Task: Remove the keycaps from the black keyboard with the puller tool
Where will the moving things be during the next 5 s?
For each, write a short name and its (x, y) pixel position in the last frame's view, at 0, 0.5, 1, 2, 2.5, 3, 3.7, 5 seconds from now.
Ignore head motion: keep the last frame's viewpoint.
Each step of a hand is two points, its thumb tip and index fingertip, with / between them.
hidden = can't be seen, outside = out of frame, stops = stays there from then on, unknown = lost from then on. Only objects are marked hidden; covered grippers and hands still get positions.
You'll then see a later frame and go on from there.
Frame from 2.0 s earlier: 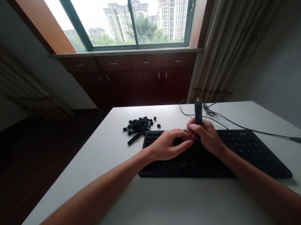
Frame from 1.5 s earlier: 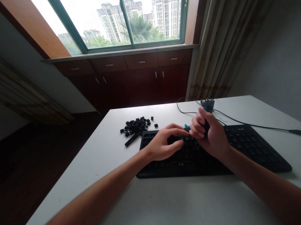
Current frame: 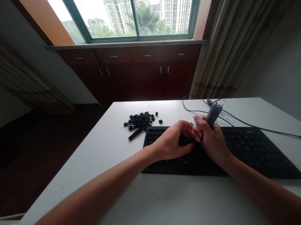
black keycap puller: (211, 120) (198, 118) (197, 119) (203, 123) (206, 124) (211, 121) (214, 118) (210, 122)
left hand: (193, 147)/(193, 130) (188, 146)/(194, 132) (195, 153)/(196, 134) (215, 156)/(202, 131) (212, 155)/(202, 129) (214, 158)/(203, 129) (198, 151)/(193, 134) (159, 121)/(160, 121)
right hand: (194, 117)/(201, 131) (184, 119)/(197, 136) (183, 123)/(197, 135) (188, 123)/(192, 137) (190, 124)/(194, 140) (193, 123)/(197, 138) (196, 119)/(204, 134) (192, 120)/(202, 137)

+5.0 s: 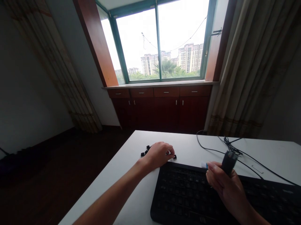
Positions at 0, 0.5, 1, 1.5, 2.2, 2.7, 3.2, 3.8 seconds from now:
black keycap puller: (227, 167) (226, 168) (225, 167) (225, 167) (229, 165) (231, 163) (228, 160) (219, 165)
left hand: (174, 156)/(175, 156) (179, 155)/(177, 145) (181, 156)/(178, 155) (182, 160)/(180, 162) (196, 171)/(195, 167) (203, 183)/(201, 181) (202, 180)/(206, 178) (200, 172)/(204, 171)
right hand: (208, 162)/(221, 185) (207, 162)/(220, 185) (206, 161)/(219, 184) (207, 162)/(220, 184) (209, 159)/(220, 183) (220, 153)/(218, 172) (215, 152)/(214, 160) (209, 151)/(207, 163)

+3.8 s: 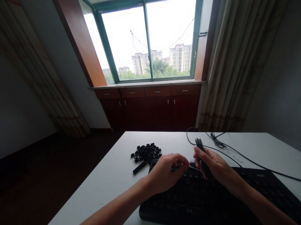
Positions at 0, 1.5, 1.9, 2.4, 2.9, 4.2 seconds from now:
black keycap puller: (203, 159) (218, 148) (218, 153) (212, 155) (209, 152) (203, 152)
left hand: (187, 167)/(190, 166) (202, 194)/(205, 182) (199, 191)/(202, 178) (200, 190)/(203, 181) (206, 201)/(206, 198) (211, 203)/(193, 162)
right hand: (195, 147)/(193, 158) (212, 136)/(213, 146) (205, 145)/(215, 161) (199, 150)/(208, 163) (197, 148)/(204, 160) (192, 151)/(197, 166)

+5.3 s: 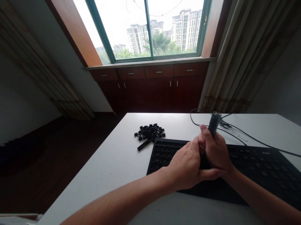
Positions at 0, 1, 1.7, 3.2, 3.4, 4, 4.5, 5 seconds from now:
black keycap puller: (212, 128) (219, 131) (222, 130) (225, 130) (226, 130) (228, 132) (224, 133) (221, 133)
left hand: (228, 179)/(207, 141) (164, 130)/(163, 128) (165, 129)/(163, 128) (211, 179)/(213, 161) (213, 180)/(213, 162) (207, 171)/(207, 153) (204, 167)/(204, 151) (203, 167)/(204, 150)
right hand: (202, 126)/(207, 144) (205, 130)/(210, 145) (209, 126)/(214, 142) (215, 128)/(222, 139) (216, 127)/(223, 138) (218, 132)/(226, 141) (214, 137)/(220, 144) (212, 137)/(218, 143)

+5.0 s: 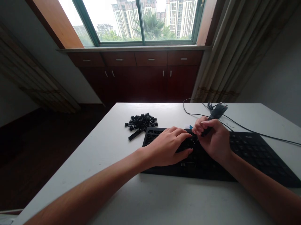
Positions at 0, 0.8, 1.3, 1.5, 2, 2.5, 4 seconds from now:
black keycap puller: (212, 119) (203, 118) (204, 121) (206, 118) (203, 118) stops
right hand: (203, 123)/(208, 129) (192, 120)/(201, 138) (194, 122)/(202, 139) (195, 120)/(204, 138) (194, 118)/(206, 138) (194, 119)/(206, 136) (195, 116)/(203, 132)

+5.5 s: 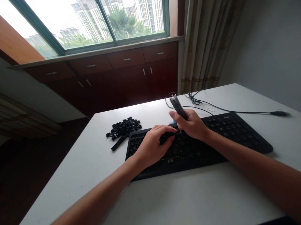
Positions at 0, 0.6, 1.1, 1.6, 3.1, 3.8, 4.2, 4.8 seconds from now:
left hand: (173, 137)/(178, 132) (172, 137)/(178, 132) (173, 137)/(178, 132) (172, 137)/(178, 132) (175, 135)/(178, 132) (180, 132)/(179, 119) (187, 120)/(187, 124) (185, 122)/(184, 119)
right hand: (170, 112)/(181, 124) (169, 114)/(180, 125) (169, 112)/(178, 122) (167, 111)/(176, 121) (169, 113)/(178, 123) (169, 112)/(175, 124) (165, 119)/(174, 130) (167, 117)/(176, 128)

